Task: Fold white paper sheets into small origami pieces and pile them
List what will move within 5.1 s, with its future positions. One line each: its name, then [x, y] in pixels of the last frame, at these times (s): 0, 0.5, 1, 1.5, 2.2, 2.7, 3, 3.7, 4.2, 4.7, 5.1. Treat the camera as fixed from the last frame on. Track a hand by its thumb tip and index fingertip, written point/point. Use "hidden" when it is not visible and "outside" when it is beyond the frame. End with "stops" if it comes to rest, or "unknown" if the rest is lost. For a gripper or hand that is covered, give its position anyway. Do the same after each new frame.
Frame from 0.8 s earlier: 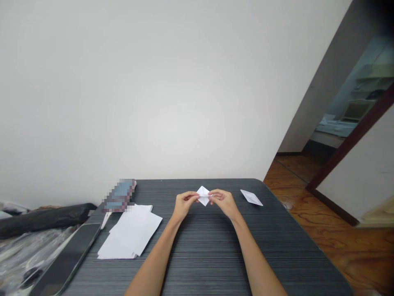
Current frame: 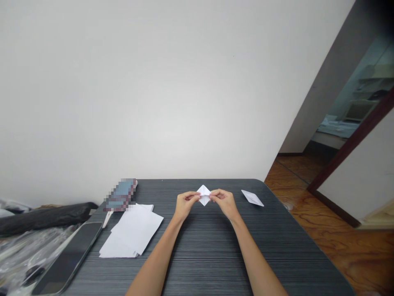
white origami paper boat: [204, 195] [205, 196] [204, 201] [204, 204] [204, 202] [205, 204] [205, 204] [205, 199] [205, 202] [207, 204] [205, 205]
left hand: [199, 197]/[200, 195] [199, 195]/[200, 194] [200, 198]/[201, 195] [203, 200]/[203, 198] [204, 202]/[204, 201] [204, 201]/[204, 198] [204, 202]/[203, 196] [202, 201]/[206, 203] [202, 200]/[205, 205] [201, 202]/[204, 199] [198, 198]/[201, 204]
right hand: [210, 197]/[211, 197] [210, 195]/[213, 198] [208, 198]/[209, 197] [206, 200]/[204, 197] [206, 200]/[207, 200] [207, 201]/[211, 201] [206, 201]/[207, 198] [208, 203]/[205, 199] [209, 203]/[204, 203] [213, 201]/[209, 199] [212, 202]/[208, 205]

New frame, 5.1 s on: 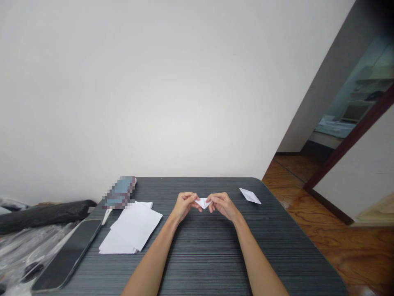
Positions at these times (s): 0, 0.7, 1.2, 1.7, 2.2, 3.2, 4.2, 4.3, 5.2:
left hand: [197, 195]/[200, 201] [201, 198]/[205, 193] [192, 192]/[195, 191] [204, 198]/[209, 208] [206, 203]/[208, 211] [204, 202]/[205, 194] [200, 194]/[207, 199] [201, 194]/[206, 199] [206, 208]/[205, 211]
right hand: [211, 199]/[207, 203] [212, 192]/[209, 191] [214, 195]/[210, 194] [208, 200]/[205, 200] [207, 199]/[206, 202] [203, 199]/[202, 190] [206, 198]/[198, 191] [207, 198]/[198, 190] [202, 198]/[201, 201]

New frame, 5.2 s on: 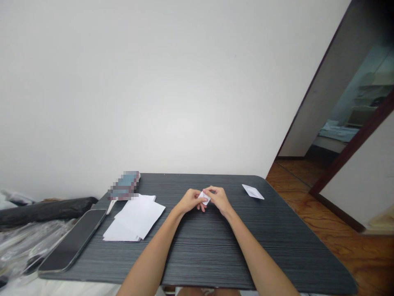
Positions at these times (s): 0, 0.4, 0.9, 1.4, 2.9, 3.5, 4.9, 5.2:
left hand: [208, 199]/[207, 203] [205, 197]/[204, 204] [199, 191]/[202, 189] [200, 191]/[204, 189] [203, 195]/[202, 192] [202, 191]/[202, 182] [204, 196]/[208, 193] [205, 194]/[207, 197]
right hand: [205, 190]/[203, 193] [204, 193]/[201, 195] [204, 190]/[202, 193] [210, 186]/[206, 187] [209, 194]/[209, 192] [209, 191]/[211, 193] [208, 195]/[207, 195] [208, 193]/[207, 193]

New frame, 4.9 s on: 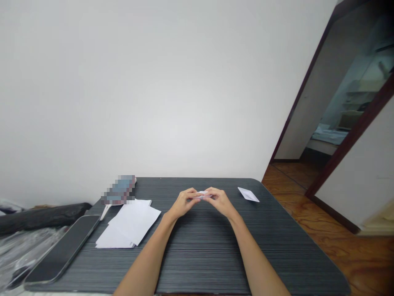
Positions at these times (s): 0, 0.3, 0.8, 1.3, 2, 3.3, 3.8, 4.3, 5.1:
white origami paper boat: [203, 194] [202, 194] [201, 196] [200, 197] [214, 181] [255, 192] stops
white paper sheet: [135, 222] [135, 222] [135, 222] [135, 222] [135, 222] [135, 222] [132, 219] [189, 184] [194, 189]
left hand: [200, 199]/[204, 196] [201, 197]/[203, 200] [200, 197]/[201, 198] [196, 194]/[198, 200] [194, 192]/[196, 188] unknown
right hand: [204, 198]/[203, 199] [204, 196]/[203, 197] [204, 196]/[203, 194] [207, 192]/[204, 196] [223, 182]/[219, 179] [164, 203]/[163, 191] [141, 235]/[136, 220] [191, 189]/[189, 188] [197, 190]/[193, 184]

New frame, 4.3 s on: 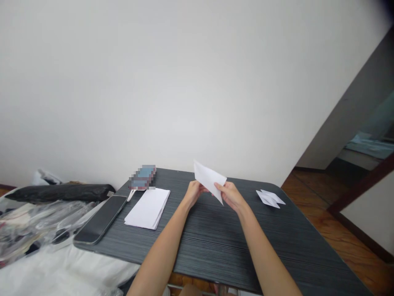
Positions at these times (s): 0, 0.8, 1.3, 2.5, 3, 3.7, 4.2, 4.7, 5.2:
white paper sheet: [210, 180] [214, 186] [216, 196] [216, 196] [216, 196] [215, 195] [211, 193] [202, 183] [216, 194]
left hand: [202, 178]/[208, 180] [213, 182]/[216, 187] [215, 184]/[217, 189] [215, 185]/[217, 185] [213, 184]/[215, 184] [211, 183]/[213, 183] [208, 180]/[209, 180] [194, 175]/[195, 175] [218, 188]/[223, 182]
right hand: [214, 185]/[210, 184] [219, 187]/[215, 180] [224, 185]/[221, 179] [224, 186]/[222, 186] [224, 185]/[223, 182] [222, 189]/[218, 188] [216, 197]/[214, 200] [218, 197]/[213, 198] [227, 190]/[222, 193]

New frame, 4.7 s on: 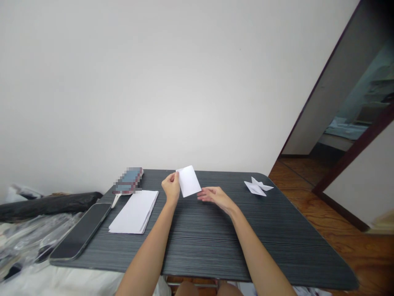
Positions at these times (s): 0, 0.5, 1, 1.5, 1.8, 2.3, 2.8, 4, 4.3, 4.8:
white paper sheet: [188, 181] [201, 190] [210, 192] [206, 185] [208, 185] [209, 188] [210, 189] [210, 203] [205, 208] [205, 204]
left hand: [179, 173]/[180, 173] [202, 184]/[207, 178] [182, 174]/[185, 176] [199, 180]/[200, 180] [200, 181]/[201, 179] [200, 181]/[204, 181] [203, 184]/[203, 176] [208, 196]/[213, 180] [207, 198]/[214, 182] [204, 194]/[210, 177]
right hand: [202, 193]/[198, 195] [211, 185]/[207, 189] [220, 183]/[216, 188] [210, 184]/[208, 179] [211, 185]/[206, 183] [214, 187]/[210, 185] [217, 188]/[210, 186] [208, 194]/[205, 194] [207, 198]/[207, 199] [206, 193]/[204, 196]

